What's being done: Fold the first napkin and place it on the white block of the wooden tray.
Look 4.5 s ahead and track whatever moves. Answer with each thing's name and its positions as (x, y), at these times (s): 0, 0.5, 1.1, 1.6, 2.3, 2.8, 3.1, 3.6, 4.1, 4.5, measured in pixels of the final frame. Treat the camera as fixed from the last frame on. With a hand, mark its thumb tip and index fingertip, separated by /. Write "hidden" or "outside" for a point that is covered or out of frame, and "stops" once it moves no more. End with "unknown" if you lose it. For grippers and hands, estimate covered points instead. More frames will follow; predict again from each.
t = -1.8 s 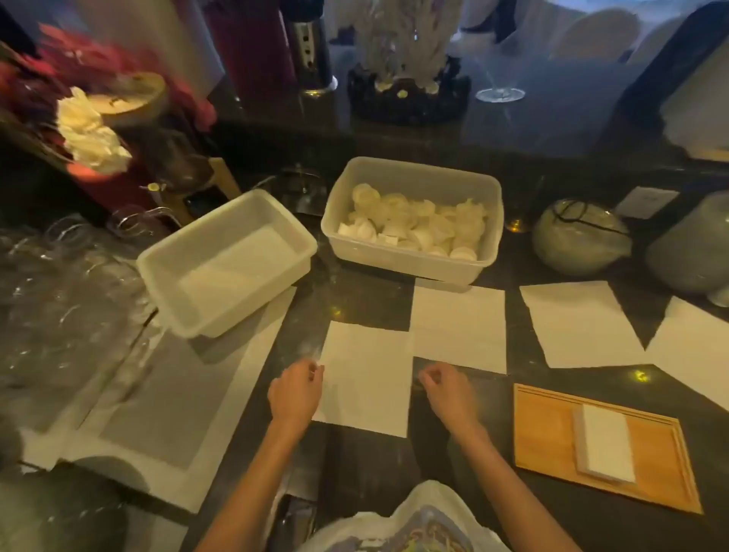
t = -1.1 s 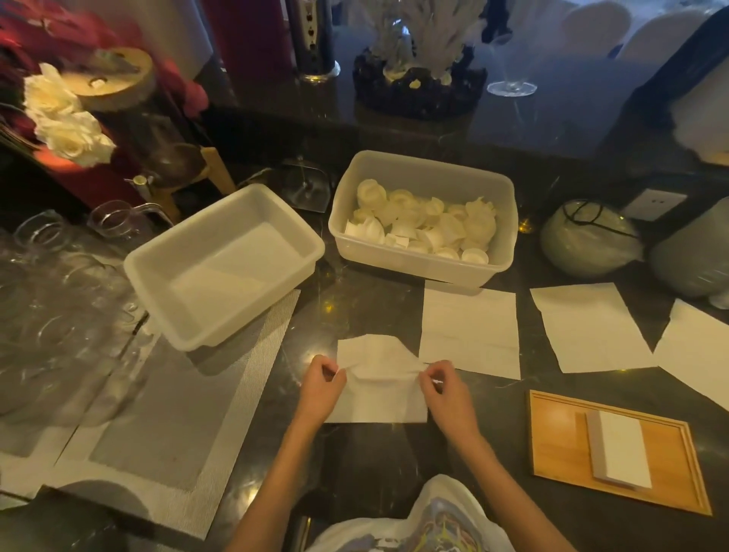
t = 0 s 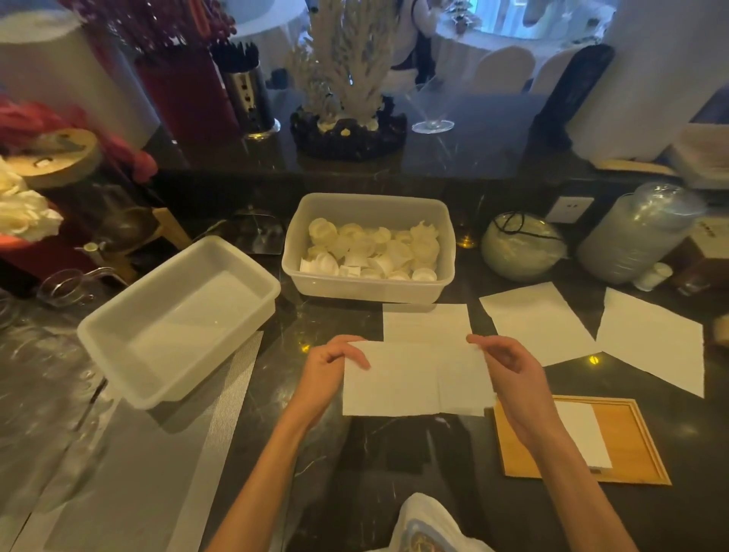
white paper napkin: (417, 378) (395, 379) (388, 376) (392, 367) (404, 362) (409, 369) (418, 367) (407, 359) (408, 357) (405, 352)
left hand: (356, 360)/(366, 373) (413, 360)/(422, 344) (365, 335)/(374, 324) (365, 334)/(379, 327) (379, 347)/(384, 330) (378, 336)/(384, 313) (362, 318)/(393, 324) (376, 339)/(379, 322) (376, 337)/(378, 323) (374, 337)/(377, 328)
right hand: (473, 350)/(473, 340) (406, 334)/(396, 343) (415, 335)/(415, 329) (423, 331)/(420, 329) (427, 336)/(423, 332) (436, 325)/(436, 329) (444, 319)/(442, 323) (432, 322)/(425, 315) (423, 338)/(424, 324) (423, 333)/(422, 324)

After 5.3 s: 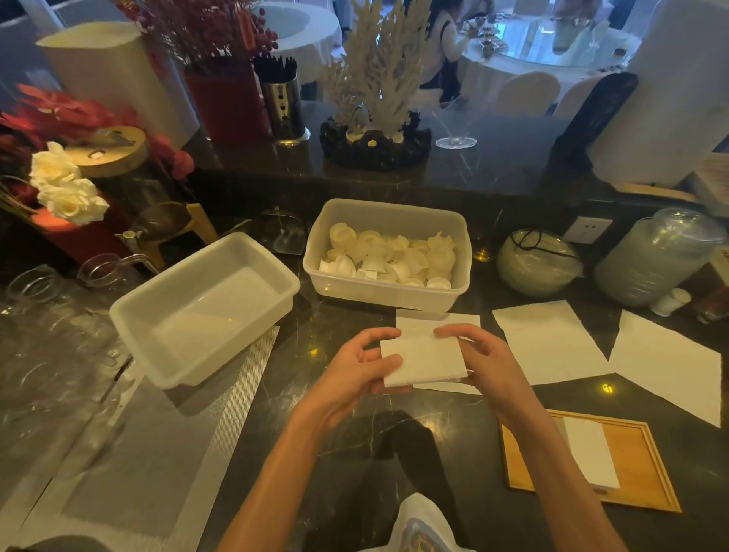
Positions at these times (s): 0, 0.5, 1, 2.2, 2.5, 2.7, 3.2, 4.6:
white paper napkin: (423, 360) (427, 370) (486, 394) (610, 432) (603, 450) (596, 449) (593, 452) (592, 463)
left hand: (402, 360)/(400, 334) (401, 357)/(407, 355) (472, 398)/(470, 399) (589, 422)/(580, 421) (579, 441)/(569, 439) (575, 437)/(564, 436) (570, 441)/(563, 440) (559, 420)/(552, 427)
right hand: (444, 331)/(436, 325) (443, 354)/(451, 324) (502, 396)/(495, 381) (626, 429)/(616, 424) (616, 449)/(621, 442) (610, 449)/(611, 443) (608, 454)/(609, 448) (620, 429)/(608, 416)

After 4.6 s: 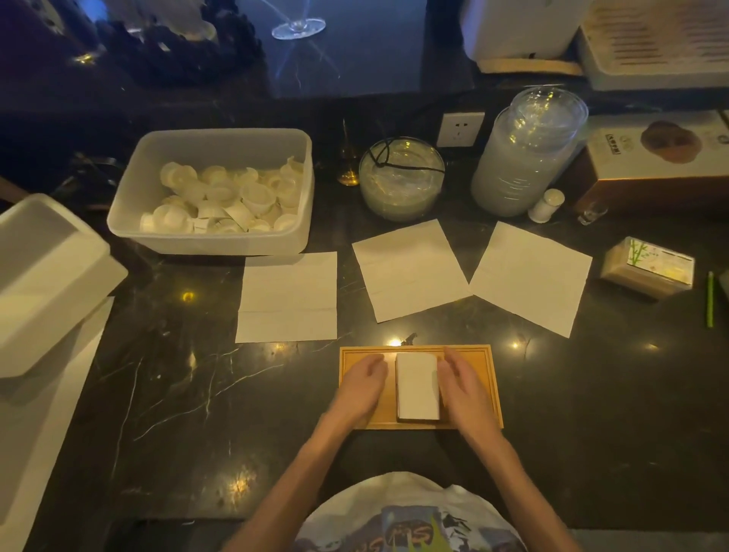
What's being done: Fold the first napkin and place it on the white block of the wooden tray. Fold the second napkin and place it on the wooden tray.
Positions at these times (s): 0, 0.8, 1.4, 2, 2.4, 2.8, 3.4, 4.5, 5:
white paper napkin: (288, 297) (278, 302) (271, 334) (369, 347) (411, 341) (418, 338) (432, 337) (414, 339) (411, 364)
left hand: (385, 361)/(388, 364) (263, 318)/(232, 308) (228, 319)/(248, 295) (298, 300)/(328, 287) (356, 329)/(361, 304) (359, 336)/(361, 302) (357, 329)/(382, 334) (396, 323)/(402, 308) (395, 350)/(397, 330)
right hand: (440, 362)/(442, 347) (314, 292)/(325, 306) (321, 338)/(336, 336) (410, 320)/(402, 312) (461, 342)/(452, 318) (474, 330)/(465, 312) (504, 328)/(494, 330) (493, 285)/(445, 283) (451, 320)/(437, 332)

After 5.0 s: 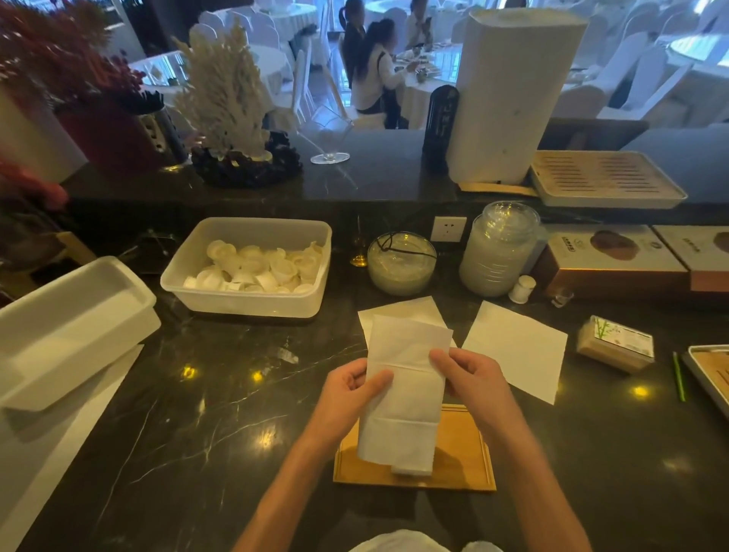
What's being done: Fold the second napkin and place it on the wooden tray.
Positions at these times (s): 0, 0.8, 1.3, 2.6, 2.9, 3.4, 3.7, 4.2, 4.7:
white paper napkin: (403, 394) (404, 385) (405, 386) (423, 389) (412, 384) (416, 388) (421, 378) (417, 373) (416, 396)
left hand: (389, 368)/(392, 356) (377, 352)/(387, 354) (378, 354)/(391, 351) (396, 364)/(397, 343) (390, 357)/(390, 341) (388, 365)/(398, 359) (384, 353)/(390, 340) (390, 366)/(387, 342) (406, 378)/(411, 379)
right hand: (433, 347)/(423, 356) (432, 355)/(425, 352) (432, 355)/(428, 347) (462, 339)/(451, 332) (443, 359)/(436, 341) (439, 366)/(433, 361) (451, 363)/(444, 371) (443, 351)/(440, 337) (433, 362)/(437, 337)

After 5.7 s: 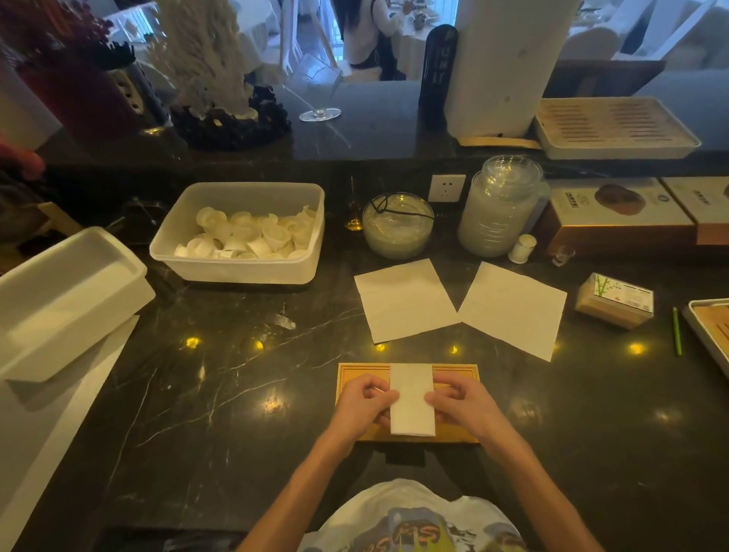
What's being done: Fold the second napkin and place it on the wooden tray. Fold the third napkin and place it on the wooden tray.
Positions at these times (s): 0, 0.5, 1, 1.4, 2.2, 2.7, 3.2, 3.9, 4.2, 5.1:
white paper napkin: (406, 300) (406, 300) (406, 300) (406, 300) (406, 300) (402, 271) (395, 283) (430, 362) (426, 350) (414, 358)
left hand: (396, 391)/(391, 391) (394, 394)/(390, 396) (393, 388)/(389, 390) (377, 380)/(382, 384) (378, 367)/(380, 359) (377, 312)/(358, 314) (362, 291)/(362, 279) (383, 333)/(384, 321) (365, 326)/(384, 323) (364, 351)/(376, 341)
right hand: (425, 395)/(424, 375) (422, 400)/(430, 378) (425, 391)/(430, 375) (438, 384)/(437, 375) (444, 369)/(444, 354) (437, 297)/(449, 294) (439, 304)/(441, 321) (458, 309)/(457, 299) (461, 335)/(459, 323) (469, 355)/(462, 346)

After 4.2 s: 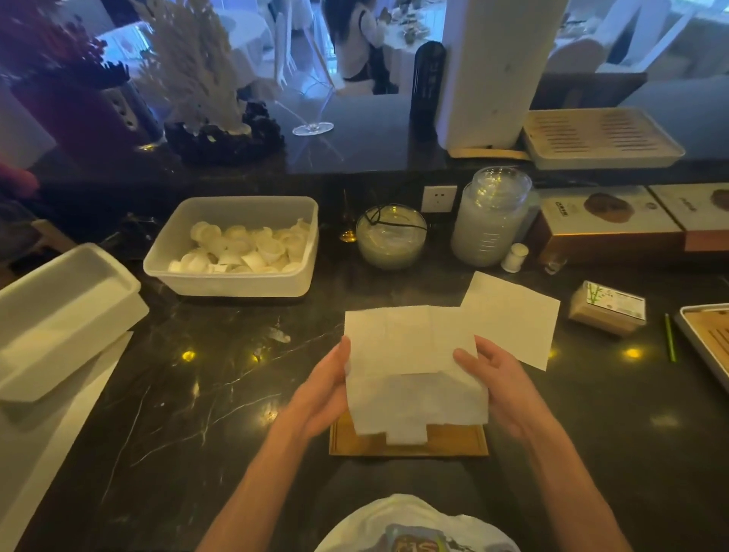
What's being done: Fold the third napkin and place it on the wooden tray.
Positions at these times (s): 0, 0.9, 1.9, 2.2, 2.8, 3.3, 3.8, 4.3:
white paper napkin: (415, 368) (409, 372) (415, 378) (428, 368) (386, 373) (386, 372) (392, 368) (411, 378)
left hand: (358, 341)/(377, 336) (357, 365)/(369, 356) (334, 366)/(357, 373) (413, 363)/(422, 344) (376, 333)/(378, 330) (365, 328)/(373, 326) (367, 337)/(382, 330) (374, 338)/(386, 323)
right hand: (454, 348)/(452, 336) (462, 368)/(455, 358) (449, 343)/(439, 341) (402, 340)/(384, 325) (414, 333)/(408, 334) (410, 342)/(402, 344) (427, 339)/(425, 328) (444, 329)/(434, 330)

